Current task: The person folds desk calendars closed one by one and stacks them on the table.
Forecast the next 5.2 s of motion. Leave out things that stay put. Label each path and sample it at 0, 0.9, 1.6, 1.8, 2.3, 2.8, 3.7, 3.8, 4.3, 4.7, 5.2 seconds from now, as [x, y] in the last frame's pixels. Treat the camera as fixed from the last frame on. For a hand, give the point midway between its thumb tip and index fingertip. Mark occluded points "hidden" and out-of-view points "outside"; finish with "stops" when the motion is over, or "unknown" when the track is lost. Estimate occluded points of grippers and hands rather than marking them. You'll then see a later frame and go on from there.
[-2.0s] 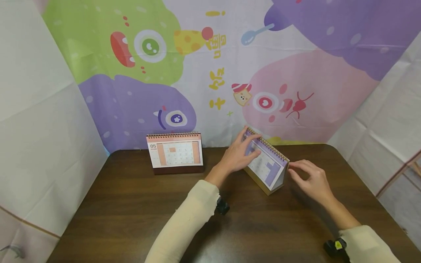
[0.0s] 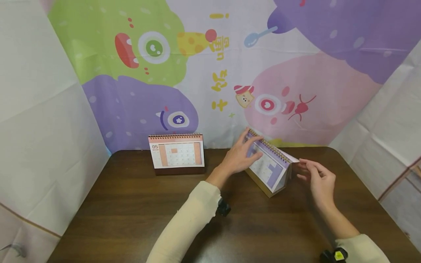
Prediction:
left hand: [258, 144] [257, 145] [257, 145] [257, 145] [252, 137] [242, 125] [234, 124] [232, 124] [225, 127] [222, 133] [225, 138]
right hand: [296, 159] [301, 152] [297, 147] [296, 149] [290, 153] [286, 158] [280, 164] [279, 164] [277, 168] [275, 171] [275, 173]

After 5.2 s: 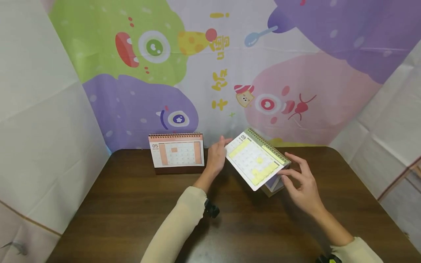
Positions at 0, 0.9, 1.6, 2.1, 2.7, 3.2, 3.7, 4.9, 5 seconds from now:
left hand: [225, 137] [234, 145] [242, 141] [252, 140] [262, 144] [263, 146] stops
right hand: [275, 173] [277, 178] [286, 171] [289, 173] [288, 175] [287, 175] [289, 171] [297, 158] [295, 156]

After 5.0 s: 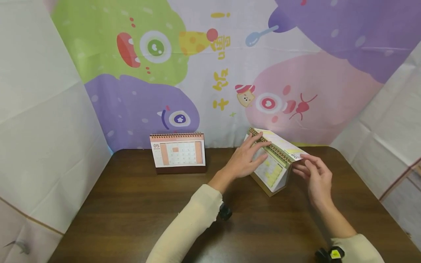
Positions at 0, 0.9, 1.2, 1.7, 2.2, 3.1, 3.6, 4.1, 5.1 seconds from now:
2027 spiral desk calendar with tan base: [269, 161] [270, 161] [270, 160] [269, 160] [267, 160] [264, 160] [262, 159] [260, 159] [264, 161]
left hand: [265, 148] [264, 151] [263, 149] [251, 137] [243, 131] [232, 129] [227, 135] [223, 139] [231, 147]
right hand: [296, 156] [294, 151] [293, 150] [290, 153] [285, 157] [280, 166] [279, 167] [280, 168] [278, 171]

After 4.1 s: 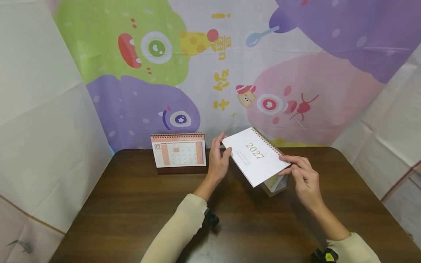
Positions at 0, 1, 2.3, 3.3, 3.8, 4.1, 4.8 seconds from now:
left hand: [224, 139] [232, 147] [240, 138] [239, 139] [237, 143] [237, 144] [234, 144]
right hand: [280, 168] [279, 171] [282, 161] [280, 161] [283, 159] [282, 157] [288, 156]

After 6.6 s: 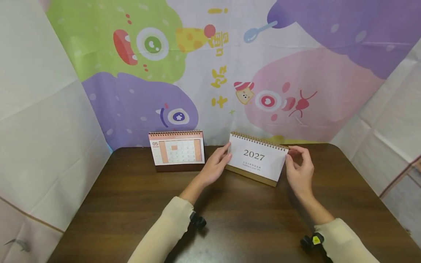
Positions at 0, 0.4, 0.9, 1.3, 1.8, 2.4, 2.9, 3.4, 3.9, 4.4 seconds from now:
2027 spiral desk calendar with tan base: [255, 159] [254, 158] [251, 159] [250, 160] [249, 160] [249, 160] [248, 160] [245, 161] [245, 161] [244, 165]
left hand: [228, 147] [225, 149] [221, 151] [219, 153] [216, 148] [220, 144] [218, 144] [215, 146] [215, 147] [214, 152]
right hand: [282, 150] [280, 149] [277, 147] [276, 145] [277, 144] [276, 146] [273, 146] [271, 146] stops

